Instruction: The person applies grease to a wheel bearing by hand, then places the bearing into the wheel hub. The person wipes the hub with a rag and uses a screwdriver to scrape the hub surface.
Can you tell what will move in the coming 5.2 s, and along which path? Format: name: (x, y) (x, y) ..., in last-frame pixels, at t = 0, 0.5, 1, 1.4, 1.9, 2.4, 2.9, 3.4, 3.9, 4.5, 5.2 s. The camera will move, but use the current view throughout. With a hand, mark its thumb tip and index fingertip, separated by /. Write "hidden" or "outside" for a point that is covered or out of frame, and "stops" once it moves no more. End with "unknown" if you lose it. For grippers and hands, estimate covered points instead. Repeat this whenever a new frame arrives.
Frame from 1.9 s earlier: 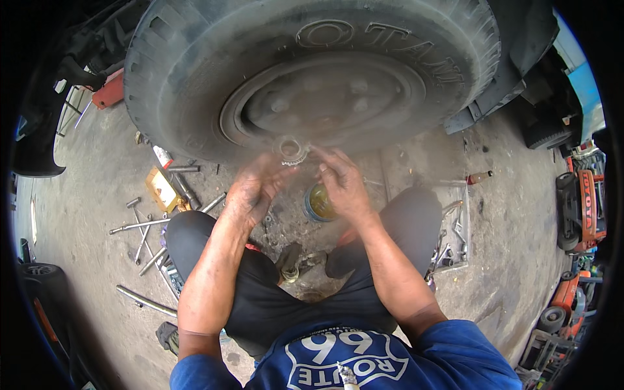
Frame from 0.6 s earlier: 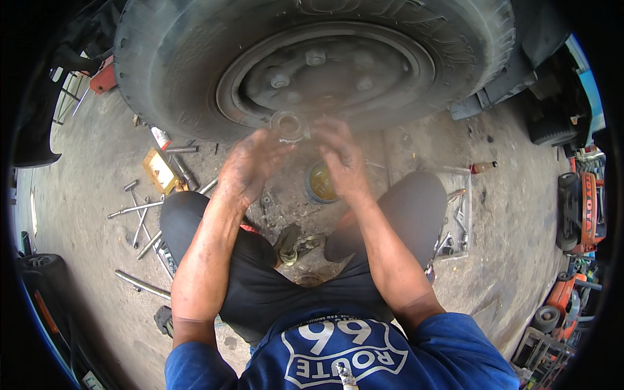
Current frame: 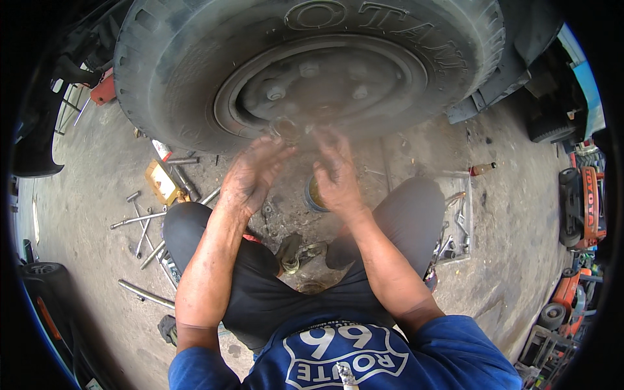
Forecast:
metal tapered wheel bearing: (286, 130) (281, 131) (284, 133) (281, 132) (280, 131) (280, 131) (283, 131) (279, 130) (280, 130) (276, 128) (268, 127)
left hand: (275, 141)/(278, 137) (272, 140)/(278, 138) (276, 142)/(280, 141) (278, 144)/(277, 143) (258, 127)/(271, 129) (256, 133)/(268, 132) (262, 132)/(273, 130) (260, 134)/(270, 131) (264, 134)/(270, 132) (260, 134)/(265, 133) (246, 124)/(258, 124)
right hand: (318, 167)/(311, 131) (327, 169)/(307, 138) (319, 170)/(306, 136) (313, 176)/(297, 147) (318, 172)/(313, 128) (305, 178)/(301, 132) (317, 169)/(308, 133) (311, 176)/(289, 148) (314, 172)/(294, 144) (307, 177)/(292, 140) (317, 180)/(315, 182)

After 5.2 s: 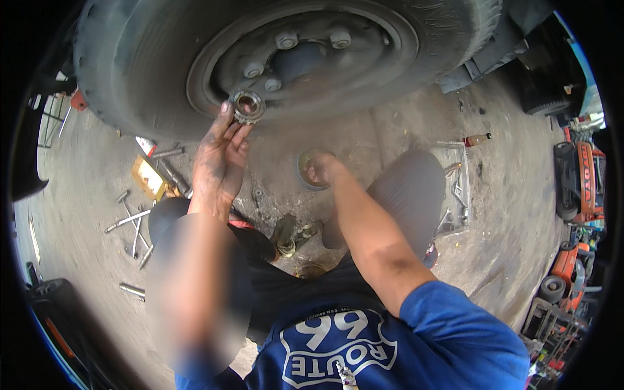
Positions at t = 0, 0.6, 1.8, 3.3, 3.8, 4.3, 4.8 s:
metal tapered wheel bearing: (247, 106) (249, 113) (267, 102) (264, 103) (260, 101) stops
left hand: (222, 105)/(235, 104) (222, 112)/(233, 112) (243, 112)/(255, 104) (244, 111)/(255, 104) (244, 113)/(246, 102) (245, 111)/(249, 104) (243, 115)/(244, 106)
right hand: (307, 158)/(305, 160) (305, 159)/(303, 162) (309, 121)/(291, 97) (300, 140)/(283, 107) (296, 149)/(289, 99) (283, 157)/(278, 107) (296, 148)/(295, 101)

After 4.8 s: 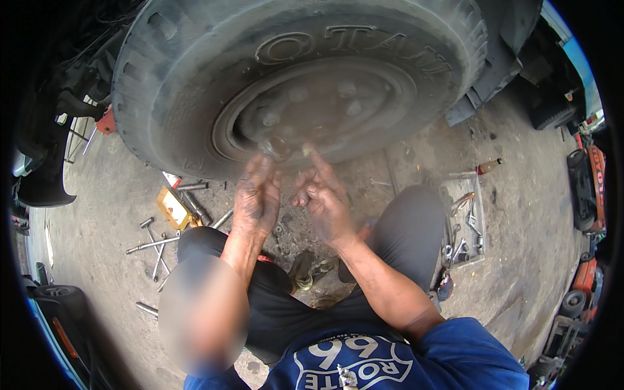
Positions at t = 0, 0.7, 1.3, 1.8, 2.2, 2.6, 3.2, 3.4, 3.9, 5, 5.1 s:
metal tapered wheel bearing: (275, 148) (274, 150) (273, 147) (273, 150) (277, 151) (292, 159) (306, 172) (309, 176) (304, 181) (307, 192) (307, 192)
left hand: (263, 162)/(263, 153) (267, 160)/(266, 151) (263, 161)/(263, 152) (273, 163)/(271, 152) (273, 161)/(274, 151) (268, 159)/(281, 157) (286, 167)/(295, 168) (291, 170)/(298, 171) (287, 168)/(298, 177) (289, 172)/(301, 186) (289, 171)/(301, 187)
right hand: (310, 192)/(309, 148) (293, 205)/(298, 154) (309, 193)/(299, 152) (300, 201)/(294, 160) (309, 201)/(290, 170) (332, 186)/(312, 152) (329, 177)/(318, 159) (327, 179)/(316, 162) (333, 185)/(310, 166) (338, 201)/(311, 183) (339, 202)/(311, 184)

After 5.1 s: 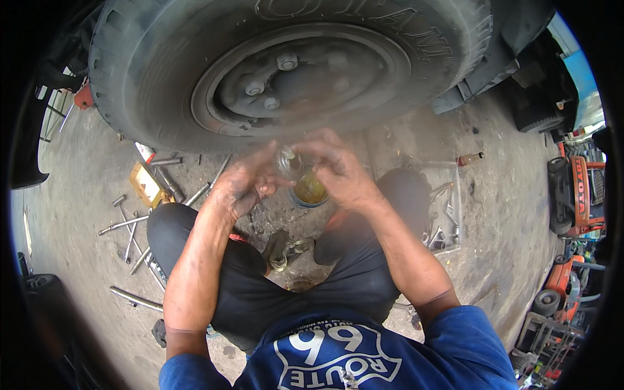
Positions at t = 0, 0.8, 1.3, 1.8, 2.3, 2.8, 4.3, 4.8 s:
metal tapered wheel bearing: (289, 162) (285, 163) (284, 170) (277, 144) (302, 155) (290, 144) (298, 150) (293, 149)
left hand: (270, 139)/(281, 156) (264, 138)/(278, 156) (271, 140)/(279, 157) (270, 146)/(272, 147) (283, 158)/(293, 152) (268, 141)/(286, 136) (273, 141)/(284, 144) (268, 141)/(280, 142)
right hand: (322, 173)/(294, 152) (312, 155)/(309, 130) (318, 151)/(297, 135) (297, 142)/(303, 110) (324, 160)/(330, 108) (342, 150)/(333, 122) (346, 157)/(316, 142) (334, 166)/(308, 160)

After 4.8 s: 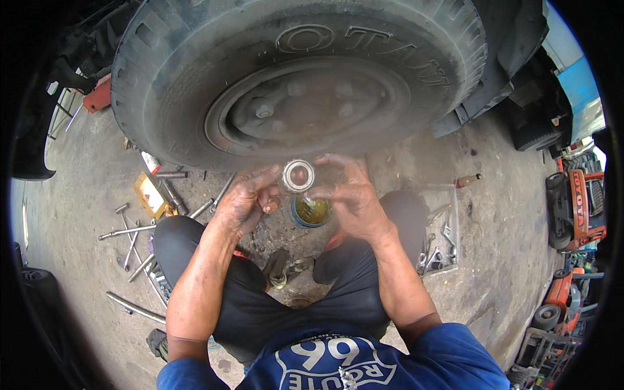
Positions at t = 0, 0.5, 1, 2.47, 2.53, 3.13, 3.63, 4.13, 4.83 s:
metal tapered wheel bearing: (298, 175) (303, 175) (298, 170) (287, 162) (286, 162) (291, 157) stops
left hand: (276, 167)/(286, 168) (275, 163)/(290, 170) (273, 161)/(288, 168) (264, 164)/(275, 165) (263, 163)/(273, 165) (268, 163)/(278, 161) (269, 160)/(281, 157) (270, 160)/(280, 157) (273, 163)/(280, 158)
right hand: (336, 193)/(312, 187) (336, 186)/(321, 171) (347, 191)/(321, 177) (334, 196)/(307, 177) (335, 196)/(307, 179) (323, 199)/(298, 173) (331, 197)/(309, 154) (332, 195)/(311, 157) (319, 204)/(299, 162)

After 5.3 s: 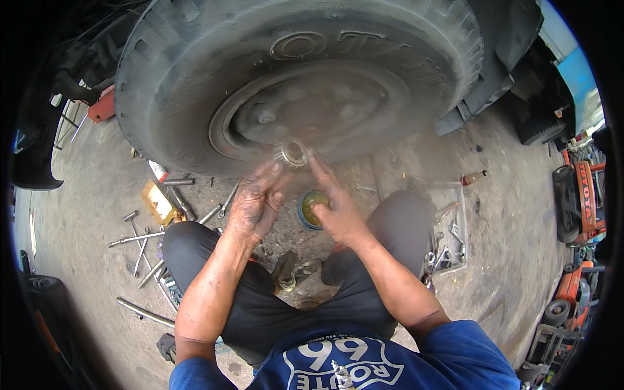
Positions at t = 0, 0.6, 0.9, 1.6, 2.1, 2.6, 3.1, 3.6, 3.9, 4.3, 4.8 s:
metal tapered wheel bearing: (292, 154) (290, 153) (289, 155) (303, 172) (303, 177) (309, 187) (311, 187) (316, 199) (318, 202) (314, 201) (315, 206)
left hand: (274, 166)/(282, 157) (277, 167)/(283, 157) (278, 168)/(285, 159) (278, 168)/(291, 167) (278, 168)/(289, 169) (288, 173)/(298, 181) (286, 174)/(294, 183) (296, 182)/(304, 190) (299, 182)/(304, 194) (290, 180)/(303, 195) (297, 187)/(289, 199)
right hand: (317, 208)/(307, 156) (324, 204)/(308, 160) (320, 208)/(299, 167) (337, 188)/(315, 155) (355, 180)/(326, 159) (342, 187)/(320, 175) (352, 199)/(327, 183) (361, 193)/(328, 185) (355, 195)/(329, 186) (363, 207)/(331, 202) (347, 202)/(324, 194)

